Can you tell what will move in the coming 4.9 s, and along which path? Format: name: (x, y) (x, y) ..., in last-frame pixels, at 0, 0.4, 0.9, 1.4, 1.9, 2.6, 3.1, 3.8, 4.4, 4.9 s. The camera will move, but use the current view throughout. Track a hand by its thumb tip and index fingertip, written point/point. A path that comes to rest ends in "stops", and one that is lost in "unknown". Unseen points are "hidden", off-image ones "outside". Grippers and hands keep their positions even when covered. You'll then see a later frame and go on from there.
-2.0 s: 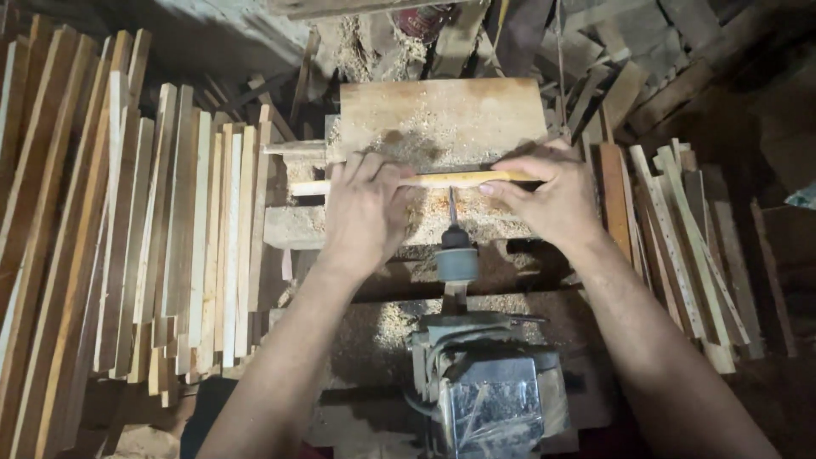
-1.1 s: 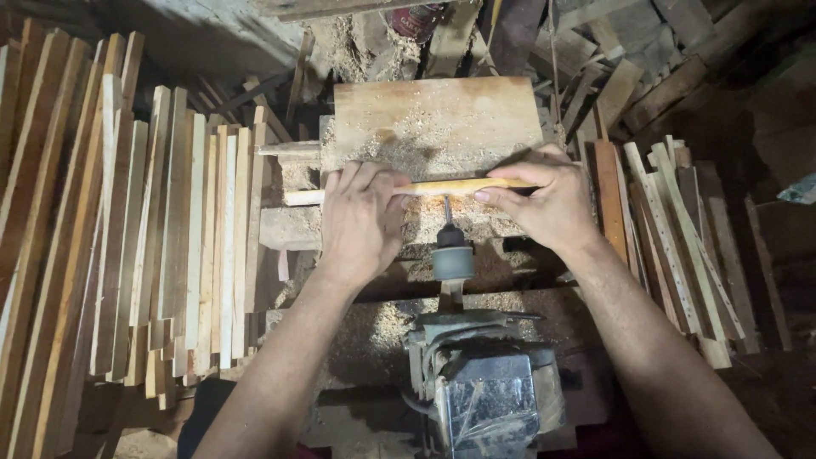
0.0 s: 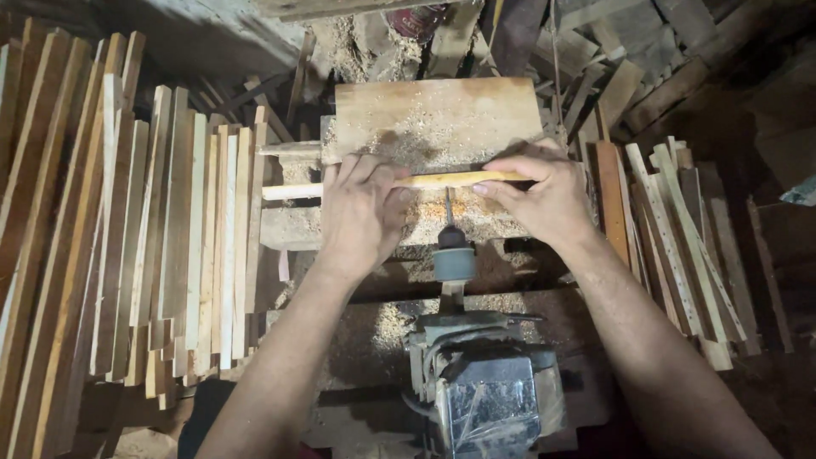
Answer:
yellow and white wooden strip: (398, 184) (397, 187) (398, 191) (396, 192) (377, 188) (376, 193) (377, 199) (355, 189) (347, 192) (347, 198)
right hand: (478, 190)/(488, 169) (480, 193)/(489, 175) (481, 197)/(489, 181) (481, 192)/(487, 178) (479, 189)/(483, 170) (480, 197)/(486, 182) (482, 205)/(487, 187) (473, 191)/(473, 171) (468, 195)/(469, 177) (468, 202)/(471, 184)

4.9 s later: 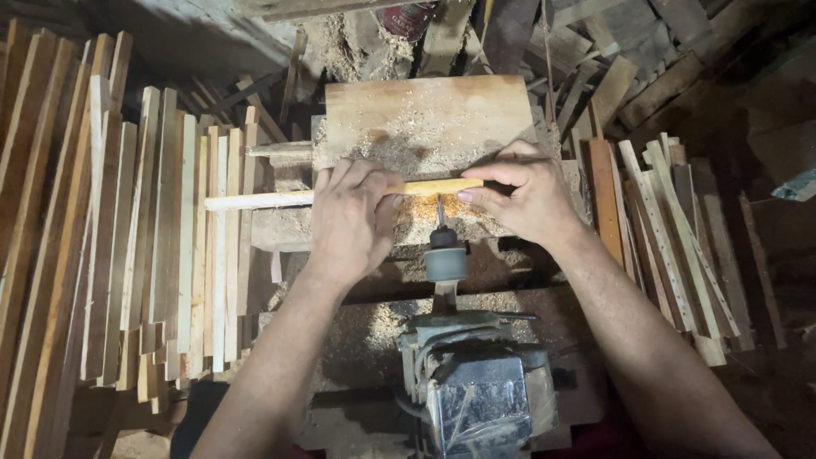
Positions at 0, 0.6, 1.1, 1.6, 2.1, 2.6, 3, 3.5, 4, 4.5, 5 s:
yellow and white wooden strip: (344, 195) (337, 185) (326, 192) (324, 192) (325, 194) (346, 172) (414, 149) (679, 213) (677, 237) stops
left hand: (395, 196)/(400, 190) (387, 195)/(396, 179) (402, 191)/(407, 181) (402, 193)/(405, 185) (402, 194)/(407, 187) (378, 178)/(390, 171) (469, 185)/(473, 170) (652, 251)/(682, 207) (599, 230)/(585, 206) (337, 185)/(338, 166) (284, 279)/(285, 287)
right hand: (465, 197)/(468, 180) (471, 182)/(473, 161) (459, 189)/(460, 175) (461, 189)/(460, 177) (464, 194)/(463, 182) (476, 174)/(475, 155) (545, 209)/(540, 194) (698, 283)/(694, 276) (625, 244)/(627, 233) (498, 213)/(492, 192) (332, 256)/(334, 248)

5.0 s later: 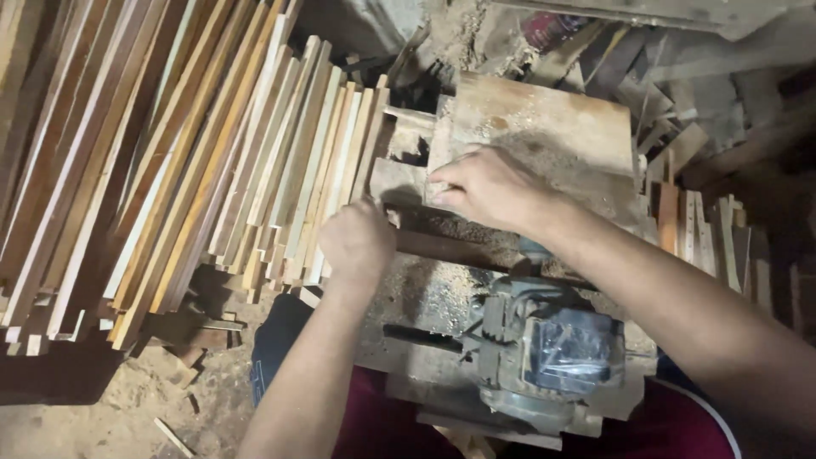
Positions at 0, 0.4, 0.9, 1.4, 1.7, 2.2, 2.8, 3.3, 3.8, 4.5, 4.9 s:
left hand: (376, 221)/(372, 230) (371, 225)/(375, 233) (370, 230)/(374, 232) (383, 219)/(377, 225) (430, 187)/(429, 183) (622, 213)/(620, 210) (609, 252)/(627, 226) (620, 258)/(631, 231) (612, 188)/(610, 164) outside outside
right hand: (439, 205)/(439, 201) (410, 208)/(409, 182) (406, 200)/(418, 185) (397, 195)/(401, 182) (496, 165)/(483, 147) (673, 235)/(674, 221) (628, 266)/(638, 265) (618, 269)/(630, 270) (644, 224)/(651, 203) outside outside

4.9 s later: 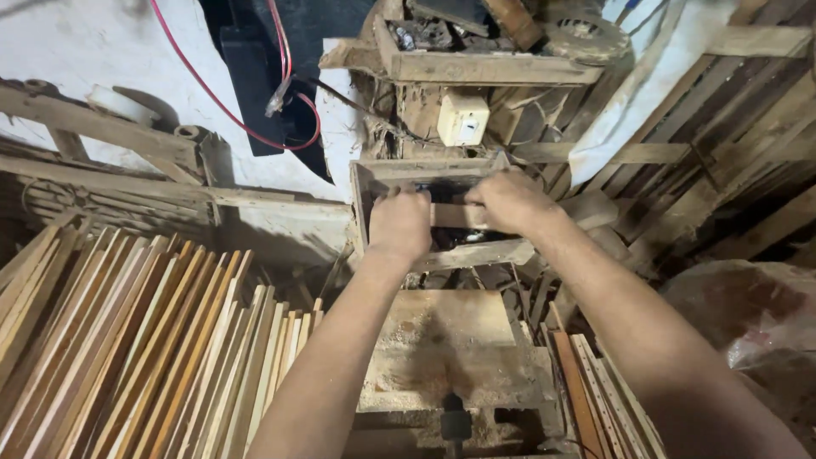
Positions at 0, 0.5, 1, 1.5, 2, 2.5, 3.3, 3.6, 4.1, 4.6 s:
pale pinkish wooden strip: hidden hidden hidden hidden hidden hidden (444, 353) (498, 351) (507, 355) (515, 361)
short flat wooden block: (453, 215) (449, 208) (436, 217) (453, 212) (453, 212) (453, 212) (453, 212) (453, 212) hidden hidden
left hand: (425, 220)/(423, 212) (411, 219)/(410, 214) (412, 212)/(421, 210) (417, 332)/(425, 329) (270, 443)/(253, 437) outside (371, 380)/(363, 368) (418, 370)/(417, 356) (427, 363)/(432, 353) (432, 365)/(436, 359)
right hand: (476, 223)/(472, 214) (479, 215)/(475, 212) (465, 241)/(462, 237) (459, 339)/(453, 324) (299, 432)/(286, 416) (193, 447)/(189, 437) (410, 370)/(403, 354) (469, 363)/(463, 348) (471, 365)/(472, 346) (474, 368)/(478, 357)

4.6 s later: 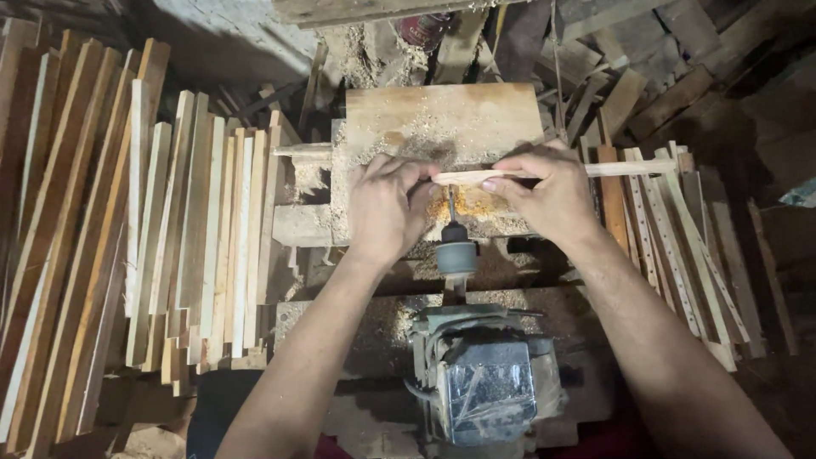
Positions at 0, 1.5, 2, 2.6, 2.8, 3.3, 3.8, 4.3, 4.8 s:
pale pinkish wooden strip: (552, 172) (555, 184) (535, 175) (533, 177) (535, 180) (536, 182) (533, 178) (513, 178) (514, 183)
left hand: (433, 184)/(438, 175) (437, 196)/(439, 188) (422, 191)/(425, 177) (418, 187)/(422, 179) (419, 189)/(423, 181) (420, 191)/(424, 183) (419, 192)/(421, 183) (398, 192)/(399, 181) (397, 191)/(399, 184)
right hand: (491, 186)/(498, 171) (490, 197)/(499, 183) (497, 185)/(509, 170) (493, 187)/(506, 174) (496, 188)/(506, 176) (495, 187)/(505, 178) (492, 186)/(503, 172) (506, 189)/(519, 173) (504, 191)/(520, 172)

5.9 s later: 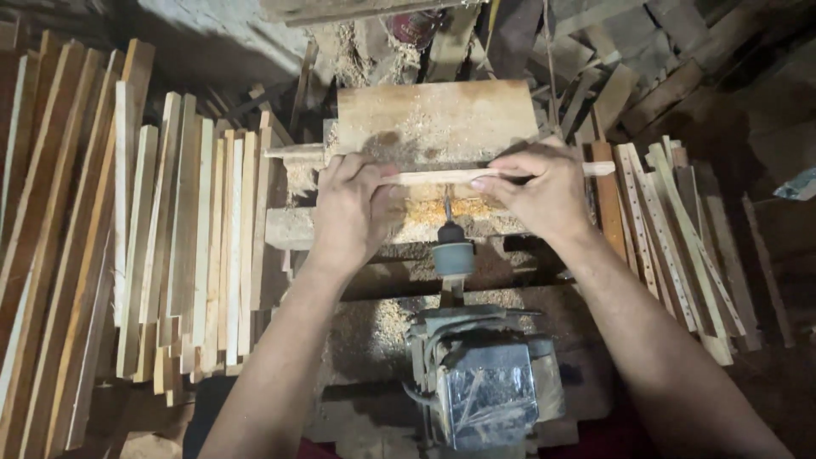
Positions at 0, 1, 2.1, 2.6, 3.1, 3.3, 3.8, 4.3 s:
pale pinkish wooden strip: (485, 175) (483, 181) (462, 178) (461, 182) (461, 190) (460, 181) (438, 177) (439, 182)
right hand: (474, 187)/(492, 164) (476, 187)/(488, 175) (489, 186)/(503, 170) (488, 188)/(501, 173) (483, 196)/(497, 179) (483, 187)/(497, 174) (495, 185)/(508, 164) (495, 186)/(507, 169)

